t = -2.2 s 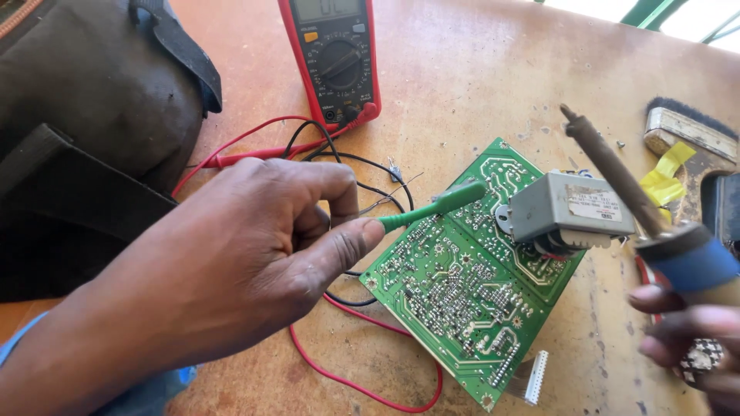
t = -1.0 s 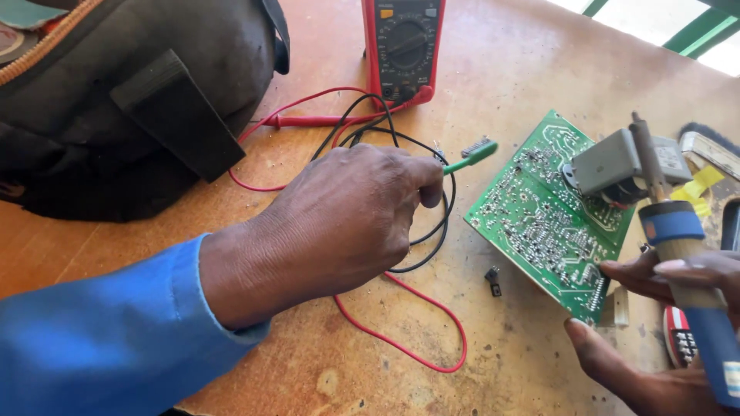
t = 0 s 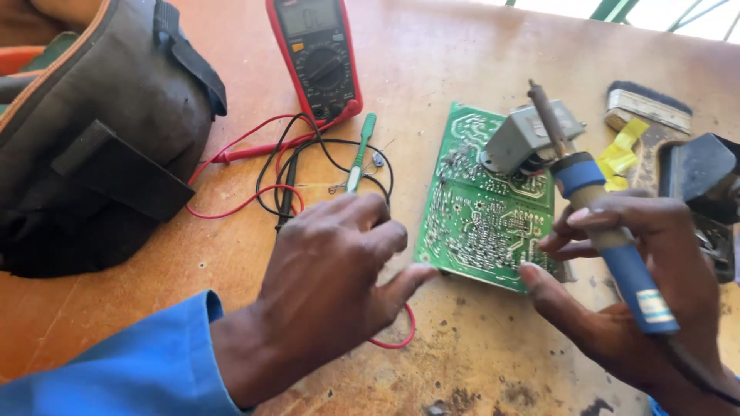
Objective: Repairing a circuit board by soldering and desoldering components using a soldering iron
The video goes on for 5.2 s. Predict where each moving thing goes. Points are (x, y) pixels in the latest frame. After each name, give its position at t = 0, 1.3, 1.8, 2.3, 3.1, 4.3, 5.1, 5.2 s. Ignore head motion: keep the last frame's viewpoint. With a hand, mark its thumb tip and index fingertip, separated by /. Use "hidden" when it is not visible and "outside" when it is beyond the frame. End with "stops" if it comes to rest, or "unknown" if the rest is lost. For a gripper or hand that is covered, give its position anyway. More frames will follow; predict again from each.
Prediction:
blue-handled soldering iron: (592, 202) (553, 224) (562, 226) (640, 198) (637, 196) outside (580, 188) (570, 185)
left hand: (433, 273)/(388, 259) (417, 251)/(421, 250) (414, 222)/(404, 225) (537, 242)/(530, 249) (490, 201)/(486, 129) (437, 211)/(475, 119) (458, 154)/(450, 140) (451, 151)/(431, 121)
right hand: (520, 278)/(589, 213) (497, 289)/(543, 241) (507, 286)/(550, 242) (550, 267)/(649, 213) (556, 236)/(631, 199) outside (533, 245)/(597, 211) (513, 249)/(567, 209)

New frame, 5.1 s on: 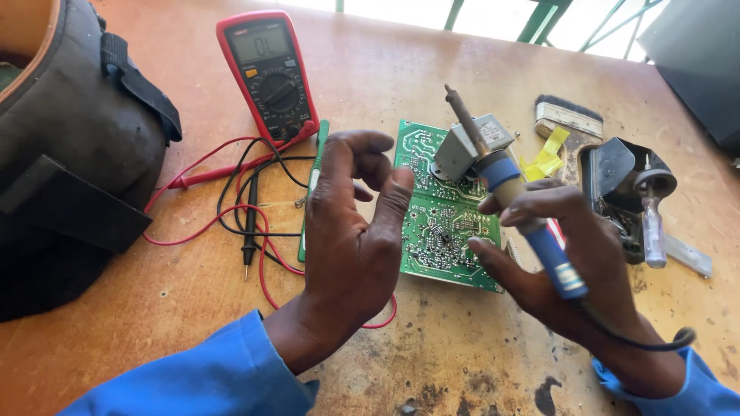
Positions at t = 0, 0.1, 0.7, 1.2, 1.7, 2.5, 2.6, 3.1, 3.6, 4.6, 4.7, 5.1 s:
blue-handled soldering iron: (510, 193) (502, 191) (464, 193) (669, 152) (729, 159) (568, 147) (569, 139) (566, 134) (526, 154) (586, 141) (581, 143) (574, 146)
green circuit board: (445, 208) (445, 208) (445, 208) (445, 208) (445, 208) (448, 206) (445, 207) (438, 220) (422, 240) (431, 244) (429, 244) (425, 238)
grey metal transformer: (472, 148) (472, 148) (472, 148) (472, 148) (472, 148) (472, 148) (472, 148) (472, 148) (482, 192) (539, 159) (536, 161) (531, 166)
left hand: (403, 170)/(396, 158) (397, 168)/(378, 142) (397, 176)/(375, 139) (407, 176)/(417, 189) (405, 167)/(403, 201) (450, 258)/(392, 177) (447, 262)/(397, 178) (430, 277)/(400, 192) (399, 296)/(397, 205) (401, 303)/(397, 201) (400, 303)/(396, 200) (400, 324)/(399, 191)
right hand: (477, 246)/(525, 211) (461, 250)/(502, 211) (445, 239)/(456, 215) (583, 195)/(637, 171) (655, 177)/(682, 166) (516, 198)/(568, 161) (511, 197)/(568, 154) (498, 206)/(560, 148) (467, 232)/(527, 164) (515, 173)/(585, 135) (513, 175)/(580, 137) (508, 179)/(571, 144)

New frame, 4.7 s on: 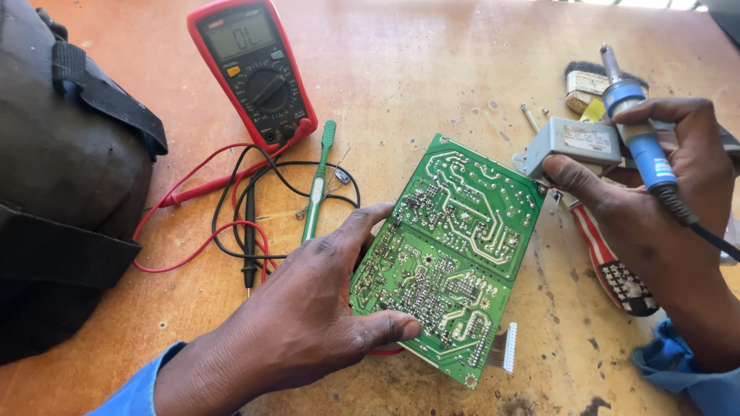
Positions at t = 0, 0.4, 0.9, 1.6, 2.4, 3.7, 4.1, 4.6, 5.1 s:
blue-handled soldering iron: (632, 124) (623, 127) (658, 119) (603, 136) (580, 144) (562, 146) (550, 157) (515, 192) (515, 194)
green toothbrush: (317, 194) (317, 194) (317, 194) (317, 194) (317, 194) (317, 194) (291, 187) (280, 185) (294, 164)
green circuit board: (449, 257) (443, 253) (450, 202) (411, 96) (413, 123) (450, 256) (435, 253) stops
grey metal transformer: (575, 150) (569, 156) (591, 140) (547, 171) (530, 187) (556, 173) stops
left hand: (418, 330)/(407, 207) (419, 359)/(410, 198) (398, 267)/(408, 187) (313, 149)/(352, 172) (331, 166)/(362, 187) (409, 322)/(396, 201) (334, 285)/(354, 220) (296, 209)/(293, 200) (294, 202)/(300, 190)
right hand: (545, 166)/(630, 116) (539, 171)/(618, 124) (578, 145)/(645, 108) (530, 192)/(592, 130) (522, 212)/(574, 140) (535, 201)/(558, 148) (538, 222)/(556, 161) (512, 277)/(526, 204) (496, 307)/(521, 205)

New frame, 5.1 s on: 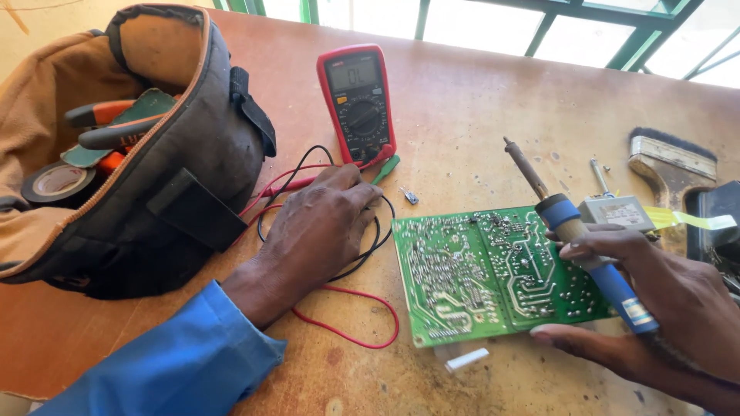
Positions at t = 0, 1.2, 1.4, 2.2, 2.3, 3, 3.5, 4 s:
blue-handled soldering iron: (575, 235) (720, 209) outside outside outside outside (649, 211) (672, 208)
green toothbrush: (377, 179) (346, 228) (342, 235) stops
green circuit board: (499, 275) (517, 269) stops
left hand: (370, 211)/(376, 203) (417, 204)/(423, 210) (422, 183)/(429, 185) (716, 273)/(735, 265) (709, 265)/(726, 262) (443, 182)/(446, 178) (377, 226)/(381, 213) (384, 174)/(385, 176)
right hand: (543, 339)/(580, 245) (654, 239)/(729, 211) outside outside outside (721, 232)/outside (610, 238)/(660, 210) (626, 237)/(685, 216)

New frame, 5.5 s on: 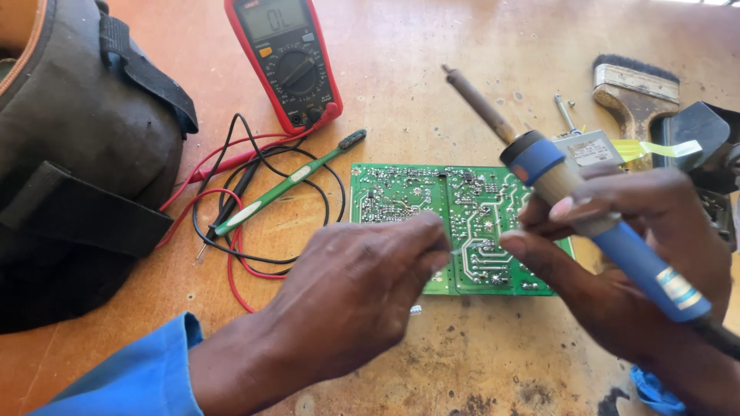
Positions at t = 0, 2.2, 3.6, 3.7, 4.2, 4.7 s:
blue-handled soldering iron: (564, 187) hidden (702, 76) (665, 103) (635, 141) (616, 153)
thin solder wire: (453, 251) (435, 227) (414, 225) (412, 226) (431, 217) (428, 224)
left hand: (447, 259)/(429, 265) (437, 232)/(426, 241) (428, 233)/(427, 233) (427, 231)/(424, 230) (434, 220)/(427, 222) (440, 229)/(433, 232)

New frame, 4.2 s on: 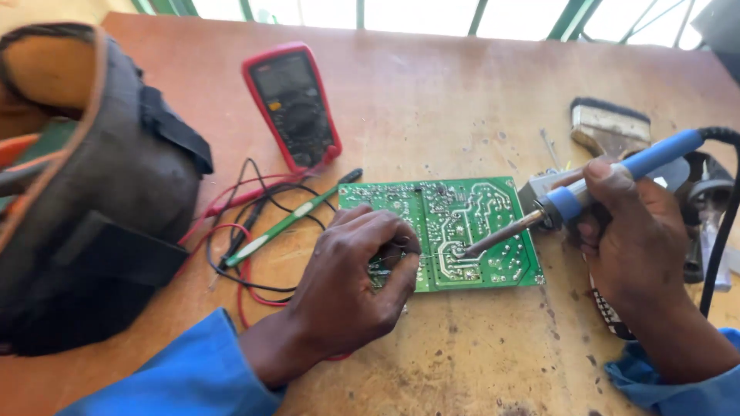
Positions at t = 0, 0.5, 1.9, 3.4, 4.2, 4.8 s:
blue-handled soldering iron: (592, 188) (578, 198) (590, 207) (601, 237) (593, 237) (605, 232)
left hand: (414, 257)/(407, 259) (419, 265)/(413, 268) (419, 266)/(414, 266) (417, 271)/(414, 268) stops
right hand: (599, 162)/(563, 186) (591, 172)/(560, 190) (598, 190)/(595, 198) (621, 221)/(602, 218) (612, 217)/(586, 224) (636, 203)/(601, 216)

